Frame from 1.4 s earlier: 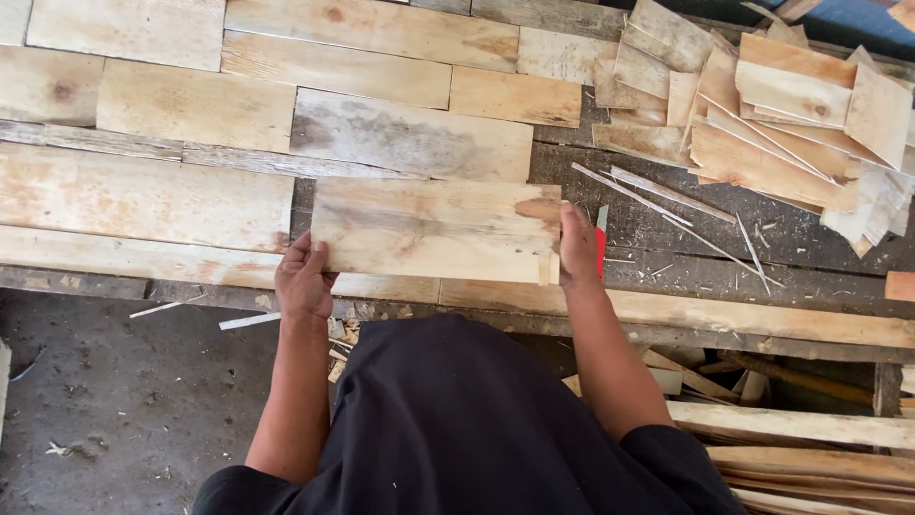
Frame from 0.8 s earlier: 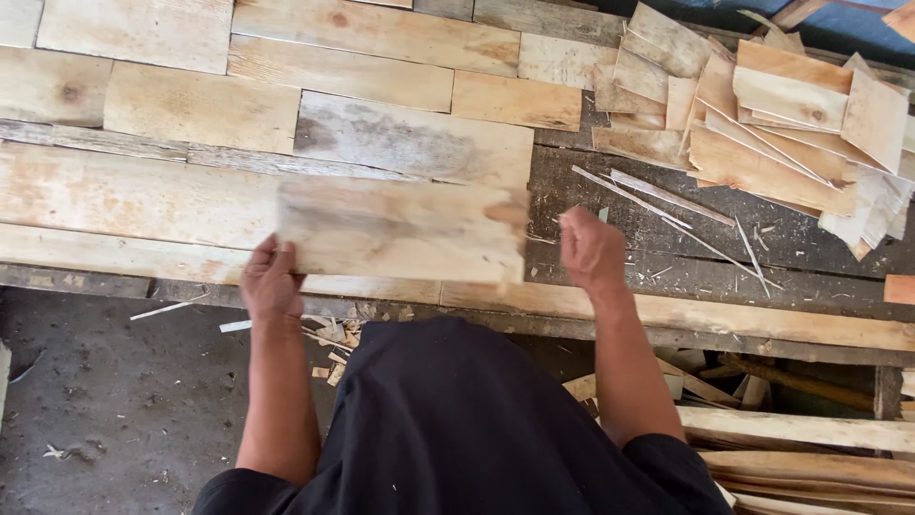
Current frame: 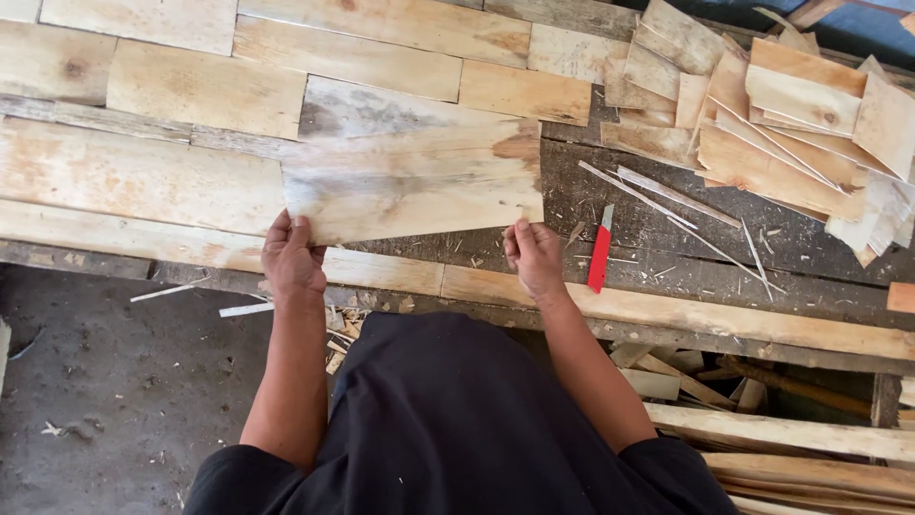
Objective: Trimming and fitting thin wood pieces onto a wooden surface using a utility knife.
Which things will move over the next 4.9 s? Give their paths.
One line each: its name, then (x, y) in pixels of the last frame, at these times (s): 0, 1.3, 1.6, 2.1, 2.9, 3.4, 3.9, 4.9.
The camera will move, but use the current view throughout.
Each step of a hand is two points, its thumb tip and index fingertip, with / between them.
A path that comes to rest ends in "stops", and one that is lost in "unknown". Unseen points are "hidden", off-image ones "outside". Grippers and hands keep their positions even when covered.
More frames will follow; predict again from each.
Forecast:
thin wood sheet with grey streak: (413, 183) (396, 209) (456, 182) (436, 203) (425, 205) stops
left hand: (300, 217)/(294, 206) (249, 199)/(258, 187) (264, 200)/(270, 191) (311, 232)/(319, 213) (325, 229)/(327, 224) (320, 227)/(326, 224) stops
right hand: (520, 222)/(508, 238) (527, 207)/(519, 200) (563, 192)/(563, 193) (534, 206)/(534, 206) (519, 212)/(525, 212) (512, 213)/(521, 213) (516, 215)/(524, 214) (523, 216)/(530, 212)

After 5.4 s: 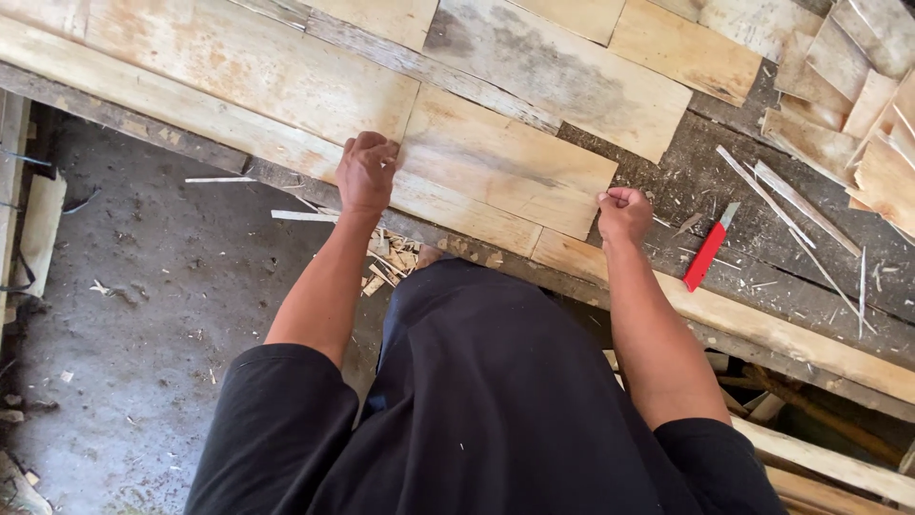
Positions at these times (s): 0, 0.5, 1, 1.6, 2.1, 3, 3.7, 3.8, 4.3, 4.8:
thin wood sheet with grey streak: (505, 162) (478, 162) stops
red utility knife: (709, 249) (709, 249) (709, 249) (703, 235) (696, 231) (655, 209) (518, 137) (514, 134) (508, 134) (516, 137)
left hand: (392, 162)/(396, 150) (403, 183)/(381, 146) (407, 182)/(382, 145) (475, 139)/(441, 91) (472, 138)/(439, 93) (470, 145)/(439, 98) (465, 147)/(461, 109) stops
right hand: (600, 193)/(609, 192) (595, 202)/(612, 191) (558, 226)/(576, 203) (682, 247)/(724, 234) (678, 240)/(713, 226) (644, 221)/(654, 213) (527, 143)/(525, 135) (527, 141)/(522, 132) (527, 139)/(517, 128) (537, 137)/(524, 133)

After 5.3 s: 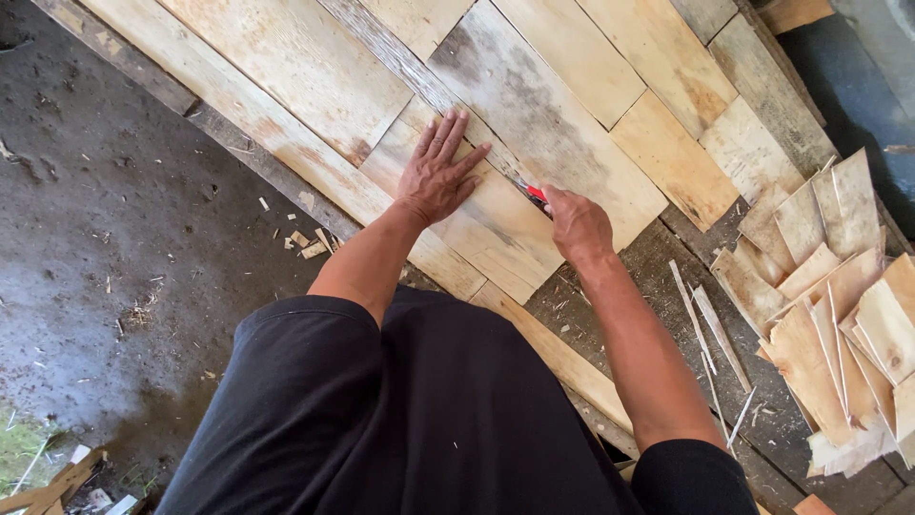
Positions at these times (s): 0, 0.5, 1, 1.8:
red utility knife: (540, 197) (555, 210) (578, 237) (634, 319)
right hand: (555, 205)/(546, 189) (571, 213)/(559, 204) (589, 244)/(578, 231) (564, 243)/(567, 226)

